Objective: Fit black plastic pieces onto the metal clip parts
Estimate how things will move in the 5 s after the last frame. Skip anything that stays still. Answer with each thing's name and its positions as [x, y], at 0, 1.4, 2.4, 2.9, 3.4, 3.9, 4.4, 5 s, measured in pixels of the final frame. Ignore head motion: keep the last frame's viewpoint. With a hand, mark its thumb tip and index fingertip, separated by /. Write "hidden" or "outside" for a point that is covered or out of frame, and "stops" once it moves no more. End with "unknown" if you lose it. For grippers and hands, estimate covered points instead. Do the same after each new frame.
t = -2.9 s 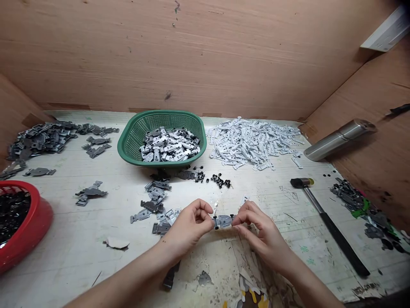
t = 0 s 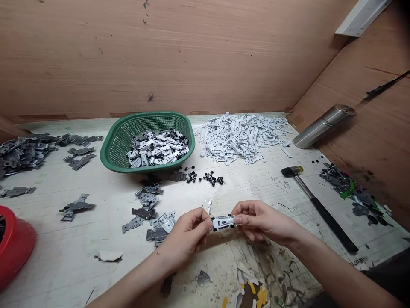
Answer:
grey metal clip plate: [178, 176] [178, 183] [201, 208] [216, 226] [219, 226] [218, 223] stops
black plastic wheel piece: hidden hidden [215, 239] [229, 220] [214, 226] [208, 223] stops
left hand: [215, 220]/[208, 230] [171, 193]/[179, 182] [202, 224]/[218, 209] [212, 220]/[203, 224] [217, 222]/[210, 231] [209, 217]/[204, 226] stops
right hand: [234, 220]/[236, 222] [204, 176]/[204, 178] [223, 230]/[221, 225] [234, 221]/[231, 225] [223, 232]/[215, 235] [243, 209]/[237, 207] [239, 203]/[235, 207] [235, 212]/[239, 211]

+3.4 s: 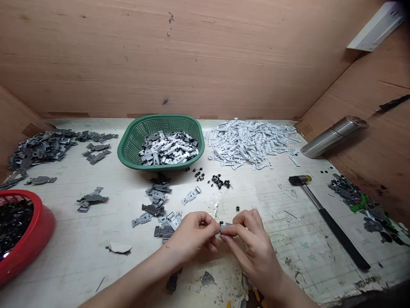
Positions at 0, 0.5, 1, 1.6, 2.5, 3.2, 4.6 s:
grey metal clip plate: [226, 228] [225, 225] [224, 222] [224, 223] [223, 223] [218, 219] [223, 219]
black plastic wheel piece: [221, 227] [216, 224] [214, 221] [214, 222] [215, 223] [210, 218] [213, 218]
black plastic wheel piece: [238, 209] [238, 209] [239, 206] [242, 212] [232, 222] [226, 218] [231, 219]
left hand: [224, 223]/[217, 231] [217, 218]/[211, 226] [214, 216]/[209, 224] [215, 216]/[210, 224] [215, 218]/[212, 225] [211, 213]/[206, 221] [214, 214]/[207, 221]
right hand: [231, 233]/[223, 236] [250, 213]/[243, 211] [246, 208]/[241, 210] [243, 214]/[246, 215] [239, 229]/[236, 234] [228, 171]/[227, 174] [245, 208]/[237, 204]

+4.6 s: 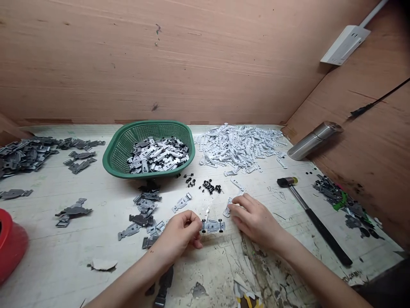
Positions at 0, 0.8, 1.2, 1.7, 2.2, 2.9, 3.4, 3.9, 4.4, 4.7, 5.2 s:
grey metal clip plate: [213, 226] [215, 227] [215, 228] [216, 229] [214, 235] hidden hidden hidden hidden hidden hidden
grey metal clip plate: [182, 203] [182, 203] [182, 203] [182, 203] [182, 203] [197, 216] [210, 229] [210, 226] [215, 228] [207, 230] [211, 233]
white clip cover: [228, 208] [222, 228] [216, 227] [217, 228] [214, 233] hidden hidden hidden hidden hidden hidden
black plastic wheel piece: hidden hidden hidden hidden hidden hidden hidden [211, 220] [207, 230] [199, 229] [203, 233]
left hand: [205, 221]/[198, 229] [206, 221]/[200, 230] [207, 222]/[201, 230] [209, 223]/[202, 232] [217, 232]/[212, 235] [190, 208]/[193, 211] [207, 225]/[201, 228] [211, 228]/[204, 225] [204, 228]/[202, 223] [196, 231]/[198, 227] [197, 234]/[199, 227]
right hand: [236, 213]/[228, 209] [236, 222]/[237, 228] [229, 220]/[231, 230] [226, 228]/[226, 230] [222, 238]/[228, 242] [200, 187]/[203, 189] [214, 192]/[213, 196] [221, 226]/[215, 230] [227, 222]/[223, 219] [229, 197]/[228, 198] [221, 196]/[216, 200]

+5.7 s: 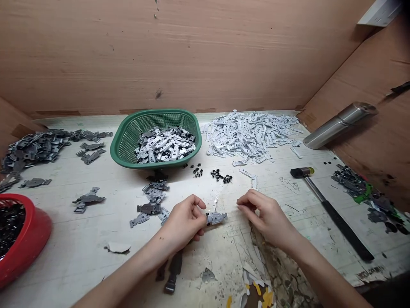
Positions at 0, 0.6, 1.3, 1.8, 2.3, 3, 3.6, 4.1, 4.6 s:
grey metal clip plate: [216, 218] [222, 223] [223, 224] [222, 223] [224, 225] [227, 223] [220, 229] [200, 179] hidden
white clip cover: [246, 173] [246, 173] [245, 171] [252, 203] [229, 222] [228, 221] [221, 227] [200, 178] hidden
black plastic wheel piece: [208, 219] [214, 224] [214, 224] [213, 224] [215, 226] [218, 224] hidden hidden hidden
black plastic wheel piece: [238, 204] [231, 221] [231, 222] [230, 222] [232, 225] [235, 222] [230, 228] hidden hidden
left hand: [205, 220]/[205, 211] [214, 222]/[210, 215] [215, 223]/[210, 214] [213, 222]/[210, 214] [215, 224]/[212, 216] [221, 217]/[214, 213] [226, 226]/[221, 230] [193, 188]/[197, 181] [180, 234]/[188, 224]
right hand: [244, 206]/[242, 211] [239, 227]/[234, 228] [249, 173]/[248, 176] [260, 202]/[260, 205] [239, 222]/[242, 219] [238, 221]/[238, 221] [231, 227]/[235, 236] [212, 181]/[215, 189] [211, 172]/[219, 179]

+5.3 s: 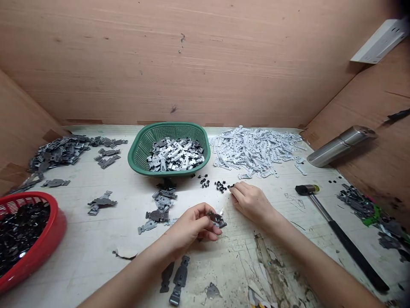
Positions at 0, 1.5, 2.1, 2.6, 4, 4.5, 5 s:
grey metal clip plate: [217, 219] [237, 228] [236, 214] [235, 219] [234, 218] [235, 219] [233, 215]
white clip cover: [257, 197] [257, 197] [257, 197] [257, 197] [257, 197] [257, 197] [252, 205]
black plastic wheel piece: [231, 187] [246, 207] [232, 215] [230, 221] [227, 221] [226, 220] [224, 217]
left hand: [215, 223]/[213, 218] [237, 236]/[229, 225] [234, 220]/[227, 222] [231, 221]/[228, 230] [228, 219]/[224, 224] [227, 218]/[223, 225] [224, 215]/[220, 221]
right hand: [235, 192]/[233, 199] [247, 206]/[244, 207] [245, 222]/[239, 224] [242, 223]/[236, 227] [247, 217]/[249, 218] [251, 218]/[250, 217] [260, 206]/[249, 203]

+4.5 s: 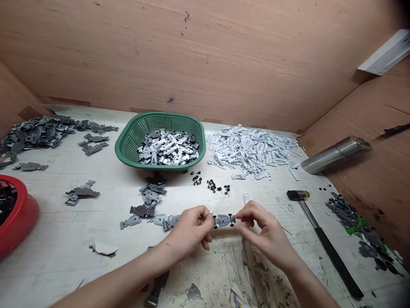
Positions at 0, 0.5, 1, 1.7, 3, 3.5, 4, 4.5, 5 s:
white clip cover: [247, 198] [242, 207] [245, 223] [224, 218] [225, 219] [224, 219] [224, 222] stops
right hand: [240, 221]/[239, 220] [250, 208]/[240, 205] [252, 221]/[246, 216] [232, 216]/[234, 214] [235, 218]/[236, 220] [233, 216]/[241, 224] [234, 217]/[241, 224] [234, 218]/[237, 223] [232, 222]/[236, 228]

